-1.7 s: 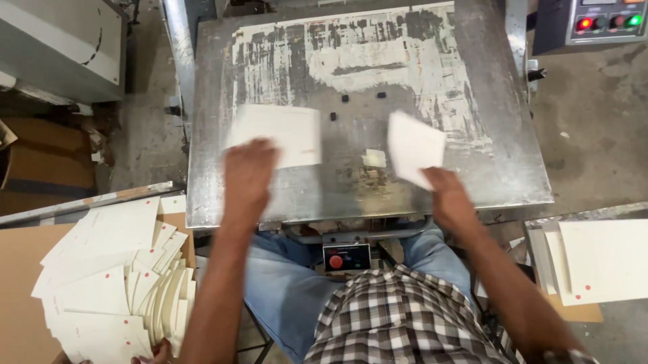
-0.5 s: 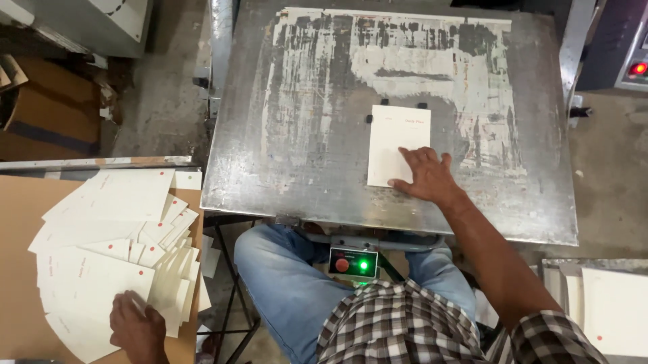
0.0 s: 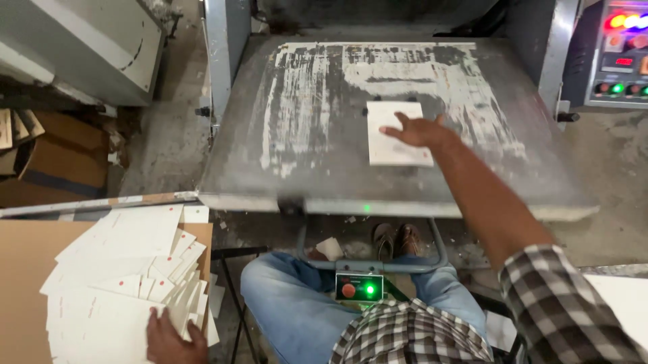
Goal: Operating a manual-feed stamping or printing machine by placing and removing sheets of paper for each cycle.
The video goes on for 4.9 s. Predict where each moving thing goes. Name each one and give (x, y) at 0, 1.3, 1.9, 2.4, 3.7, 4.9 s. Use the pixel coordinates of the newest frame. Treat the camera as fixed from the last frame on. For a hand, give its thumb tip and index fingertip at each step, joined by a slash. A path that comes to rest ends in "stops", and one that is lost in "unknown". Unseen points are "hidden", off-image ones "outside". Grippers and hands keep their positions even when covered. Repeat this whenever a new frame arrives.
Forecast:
cream printed paper sheet: (398, 133) hidden (405, 126) (389, 160) (120, 305) hidden
cream printed paper sheet: (623, 301) (637, 318) outside outside (392, 158) hidden
left hand: (189, 322)/(163, 308) (299, 268)/(302, 252) (394, 201)/(398, 190) (382, 197)/(392, 185) (159, 328)/(153, 315) (228, 267)/(219, 253)
right hand: (383, 127)/(401, 109) (579, 329)/(597, 317) (599, 335)/(609, 321) outside (412, 195)/(397, 179) (429, 163)/(438, 147)

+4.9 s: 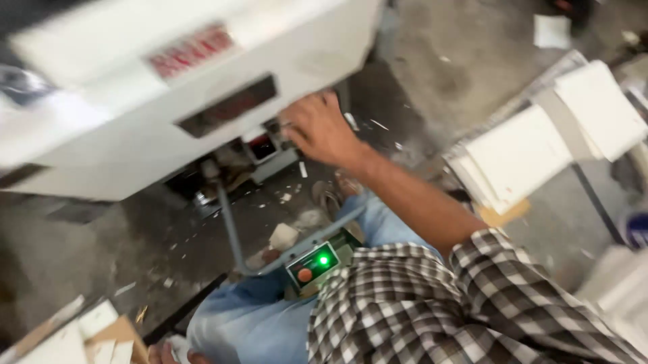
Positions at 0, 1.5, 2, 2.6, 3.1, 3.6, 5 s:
cream printed paper sheet: hidden (238, 79) (263, 149) outside outside outside hidden
cream printed paper sheet: (518, 154) (533, 150) (515, 149) (291, 152) (267, 143) (273, 145) hidden
cream printed paper sheet: hidden hidden hidden (496, 159) (496, 159) (496, 159) (509, 147)
left hand: (186, 343)/(166, 338) (274, 185)/(271, 172) (284, 181)/(283, 165) outside outside outside (192, 328)/(180, 323)
right hand: (289, 134)/(287, 115) (514, 181)/(510, 170) (529, 135)/(526, 134) (331, 172)/(308, 161) (306, 162)/(287, 155) (310, 167)/(290, 154) (460, 168)/(476, 157)

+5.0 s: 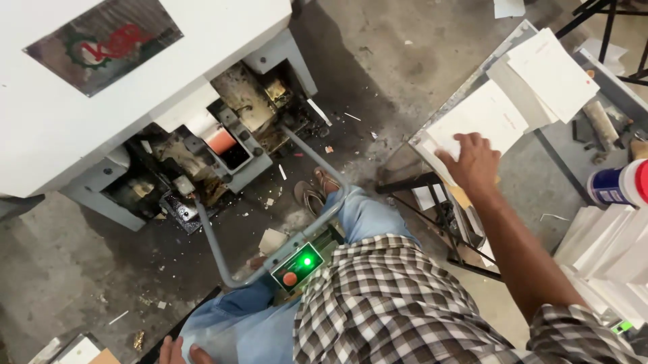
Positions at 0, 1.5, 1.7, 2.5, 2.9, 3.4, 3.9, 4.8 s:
cream printed paper sheet: hidden (228, 161) (220, 168) outside outside outside hidden hidden
cream printed paper sheet: (478, 126) (490, 124) (432, 64) (225, 163) (225, 161) (222, 167) (184, 109) hidden
left hand: (190, 345)/(176, 342) (265, 189)/(251, 173) (242, 190)/(240, 177) outside outside outside (203, 354)/(184, 355) (229, 323)/(219, 314)
right hand: (437, 151)/(452, 139) (520, 123)/(515, 122) (465, 92)/(455, 94) (282, 174)/(260, 164) (280, 168)/(260, 164) (263, 189)/(248, 154) (214, 130)/(211, 96) (474, 168)/(481, 150)

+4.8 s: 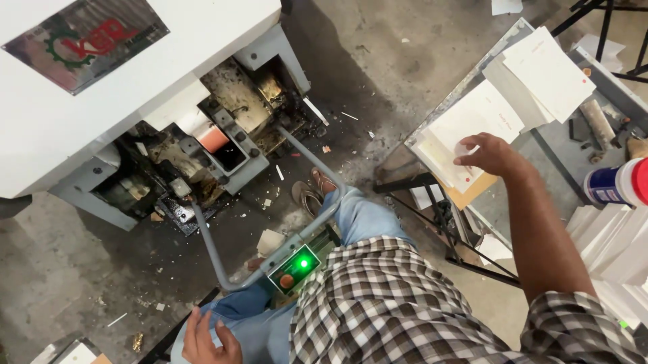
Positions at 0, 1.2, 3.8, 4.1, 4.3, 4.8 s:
cream printed paper sheet: (476, 126) (480, 79) (144, 75) hidden hidden hidden
left hand: (217, 322)/(207, 314) (253, 194)/(245, 180) outside (194, 351)/(184, 348) (198, 345)/(188, 342) (209, 346)/(199, 338)
right hand: (457, 162)/(464, 144) (506, 116)/(492, 123) (213, 130)/(208, 104) (399, 147)/(399, 143) (438, 159)/(451, 145) (462, 164)/(463, 150)

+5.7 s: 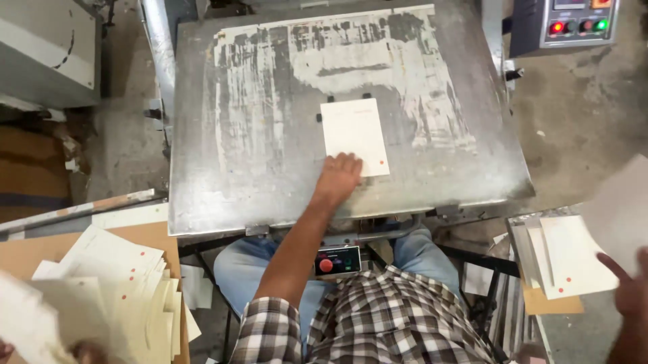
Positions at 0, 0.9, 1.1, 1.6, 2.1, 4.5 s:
cream printed paper sheet: (354, 138) (55, 324) (90, 331) (97, 340) (86, 334) (86, 334)
cream printed paper sheet: hidden (354, 137) (354, 136) (355, 140) (356, 139) (349, 124)
cream printed paper sheet: (575, 255) (575, 255) (575, 255) (575, 255) (575, 255) (637, 235)
left hand: (357, 178)/(353, 156) outside/(67, 362) (140, 352)/(138, 350) (138, 337)/(131, 337) (196, 313)/(182, 301) (359, 171)/(343, 140)

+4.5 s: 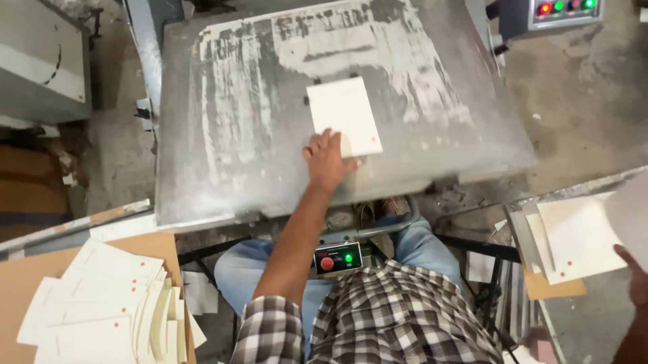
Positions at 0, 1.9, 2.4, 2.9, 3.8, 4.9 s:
cream printed paper sheet: (344, 116) (355, 120) (355, 120) hidden hidden (361, 119)
cream printed paper sheet: (630, 215) (602, 217) (629, 219) (630, 219) (599, 223) (625, 219)
right hand: (633, 250)/(633, 250) (473, 169)/(470, 156) (545, 215)/(547, 190) (575, 210)/(573, 199) (534, 259)/(575, 236) (611, 255)/(605, 247)

